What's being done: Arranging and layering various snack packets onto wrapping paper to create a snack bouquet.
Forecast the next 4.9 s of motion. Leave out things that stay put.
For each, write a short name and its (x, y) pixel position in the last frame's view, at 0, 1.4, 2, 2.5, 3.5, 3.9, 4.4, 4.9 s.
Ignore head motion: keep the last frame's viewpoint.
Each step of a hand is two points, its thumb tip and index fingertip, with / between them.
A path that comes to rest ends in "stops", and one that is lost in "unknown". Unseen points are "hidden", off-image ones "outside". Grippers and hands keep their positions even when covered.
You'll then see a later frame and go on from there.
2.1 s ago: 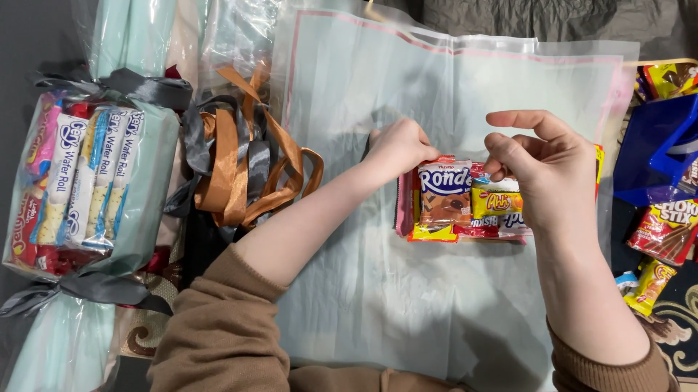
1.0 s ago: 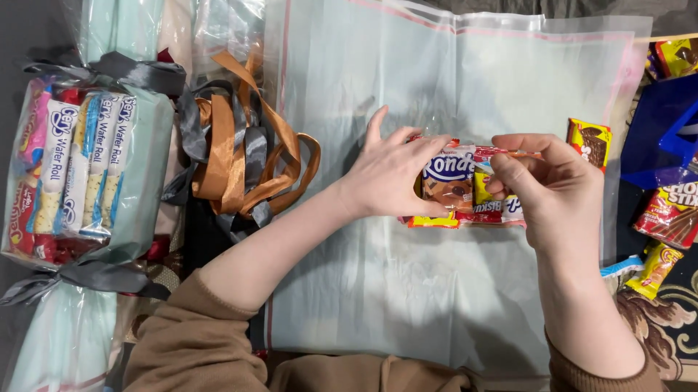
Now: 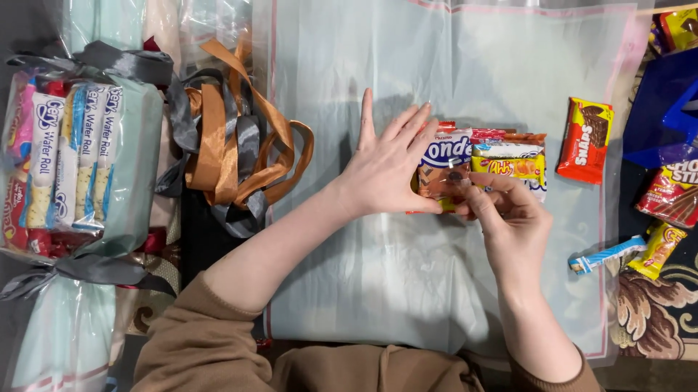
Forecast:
yellow Ahh snack bar: (509, 168) (509, 168) (509, 168) (509, 168) (534, 175) (531, 172) (527, 171) (535, 170)
left hand: (445, 209)/(438, 123) (446, 185)/(424, 158) (442, 183)/(432, 157) (446, 190)/(439, 152) (464, 188)/(455, 150) (493, 158)/(476, 145) (491, 149)/(485, 140) (494, 175)/(495, 165)
right hand: (468, 186)/(474, 173) (485, 168)/(484, 158) (446, 209)/(447, 203) (440, 215)/(436, 213) (499, 178)/(514, 158) (497, 176)/(516, 158) (508, 180)/(519, 168) (538, 183)/(562, 147)

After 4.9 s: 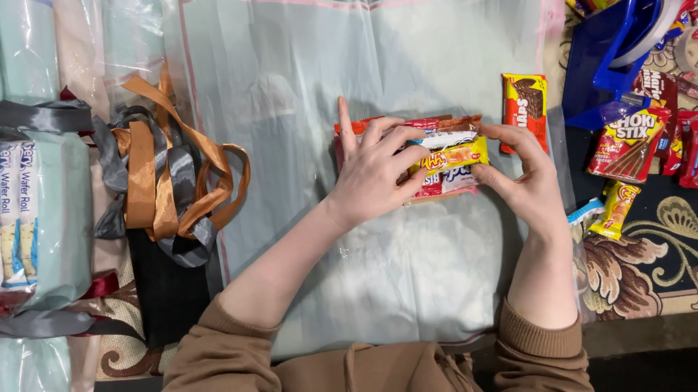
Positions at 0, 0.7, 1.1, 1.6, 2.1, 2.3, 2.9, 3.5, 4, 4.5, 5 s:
yellow Ahh snack bar: (448, 157) (447, 159) (448, 162) (435, 162) (430, 160) (440, 162) (442, 159) stops
left hand: (425, 166)/(423, 156) (424, 166)/(423, 152) (425, 168)/(428, 158) (404, 164)/(415, 160) (416, 172)/(417, 162) (416, 169)/(417, 164) (396, 157)/(405, 156) (374, 153)/(370, 128) (374, 189)/(361, 139) (370, 180)/(361, 134) (520, 197)/(543, 179)
right hand: (471, 167)/(487, 128) (481, 151)/(481, 146) (465, 143)/(470, 132) (424, 179)/(424, 173) (427, 176)/(429, 177) (470, 164)/(476, 160) (480, 157)/(478, 156) (502, 148)/(501, 144) (475, 168)/(479, 144) (559, 137)/(551, 129) (653, 80)/(638, 92)

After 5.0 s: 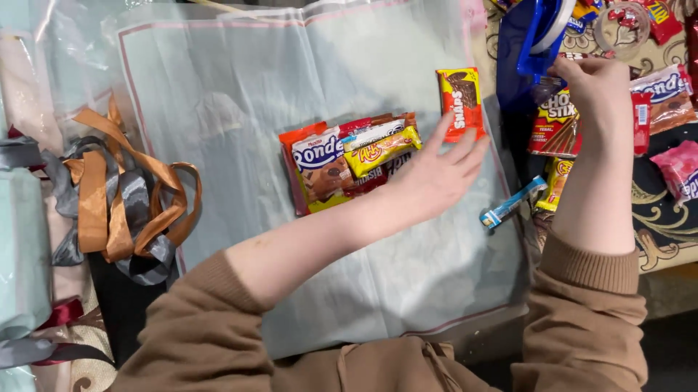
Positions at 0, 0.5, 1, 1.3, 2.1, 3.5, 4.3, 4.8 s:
strip of clear tape: hidden hidden (532, 151) (531, 144) (508, 136) (360, 151) (361, 157) (360, 160)
left hand: (454, 181)/(473, 161) (497, 137)/(501, 114) (538, 111)/(524, 127) (543, 105)/(541, 113) (512, 83)/(522, 67) (345, 104)/(344, 109) (347, 123)/(346, 131) (350, 127)/(347, 133)
right hand: (557, 60)/(549, 73) (562, 105)/(570, 126) (527, 173)/(530, 185) (515, 174)/(520, 183) (509, 179)/(515, 187) (384, 198)/(388, 193) (372, 205)/(373, 180) (366, 202)/(377, 194)

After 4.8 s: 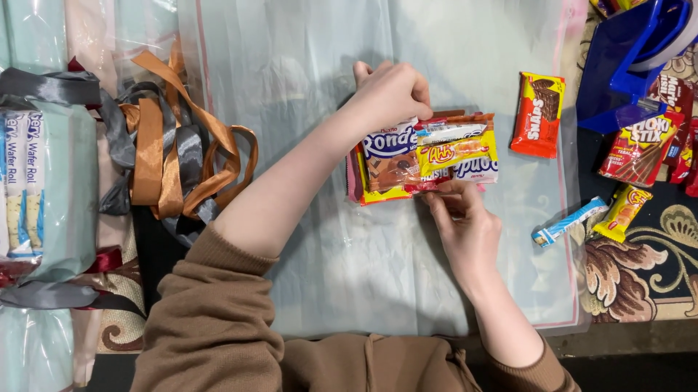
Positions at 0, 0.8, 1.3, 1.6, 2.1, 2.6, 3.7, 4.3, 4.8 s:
left hand: (424, 115)/(421, 121) (433, 94)/(446, 106) (458, 144)/(463, 137) (466, 121)/(472, 118) (449, 192)/(457, 154) (440, 187)/(457, 154) (350, 163)/(351, 111) (344, 152)/(349, 102) (343, 152)/(354, 104)
right hand: (429, 198)/(442, 192) (459, 182)/(466, 178) (456, 176)/(480, 149) (464, 171)/(486, 144) (501, 152)/(498, 133) (465, 129)/(478, 129) (510, 129)/(480, 106) (524, 133)/(490, 105) (532, 132)/(579, 104)

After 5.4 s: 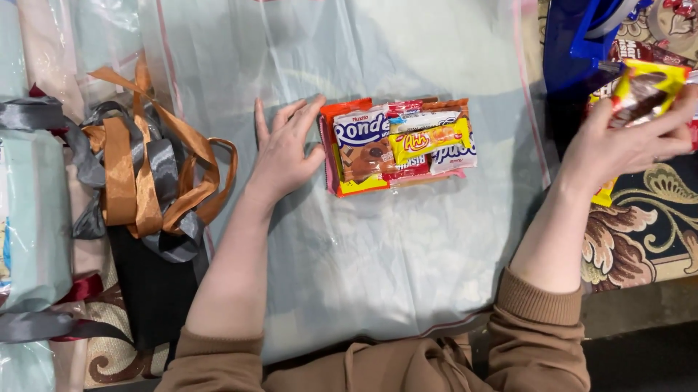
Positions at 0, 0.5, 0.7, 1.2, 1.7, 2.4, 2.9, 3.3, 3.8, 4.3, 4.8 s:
red and yellow Snaps packet: (643, 96) (650, 154) stops
thin blue wafer stick packet: (549, 200) (541, 213) (586, 197) (601, 180) stops
left hand: (318, 146)/(323, 100) (313, 147)/(320, 100) (314, 149)/(320, 102) (311, 143)/(317, 100) (315, 137)/(319, 101) (318, 118)/(320, 85) (311, 128)/(323, 100) (322, 125)/(325, 108) (325, 125)/(326, 107) (327, 124)/(332, 103) (287, 67)/(301, 52)
right hand: (614, 104)/(690, 101) (565, 138)/(550, 188) (616, 144)/(611, 167) (494, 135)/(492, 129) (476, 136)/(464, 135) (469, 127)/(477, 89) (475, 163)/(466, 128) (460, 164)/(456, 141) (471, 151)/(473, 120) (461, 150)/(468, 113) (500, 122)/(500, 105)

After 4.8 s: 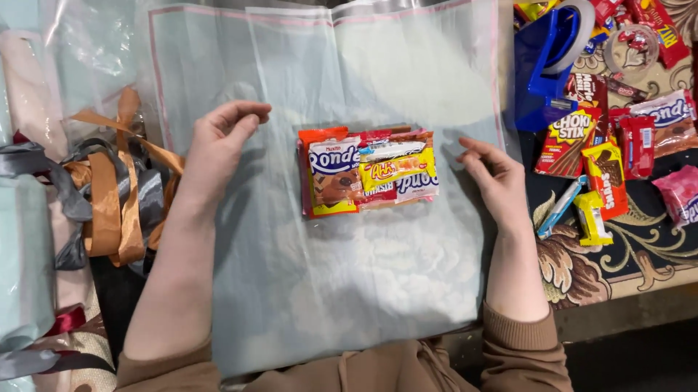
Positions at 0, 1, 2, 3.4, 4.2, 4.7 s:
strip of clear tape: hidden (577, 114) (549, 191) (411, 149) (383, 162) (378, 164)
left hand: (258, 118)/(271, 105) (487, 157)/(511, 137) (533, 101)/(539, 104) (343, 144)/(341, 148) (331, 171)/(329, 176) (323, 174)/(322, 180)
right hand: (462, 159)/(462, 143) (586, 109)/(581, 131) (552, 260)/(549, 263) (476, 159)/(478, 155) (433, 160)/(434, 159) (432, 166)/(430, 164)

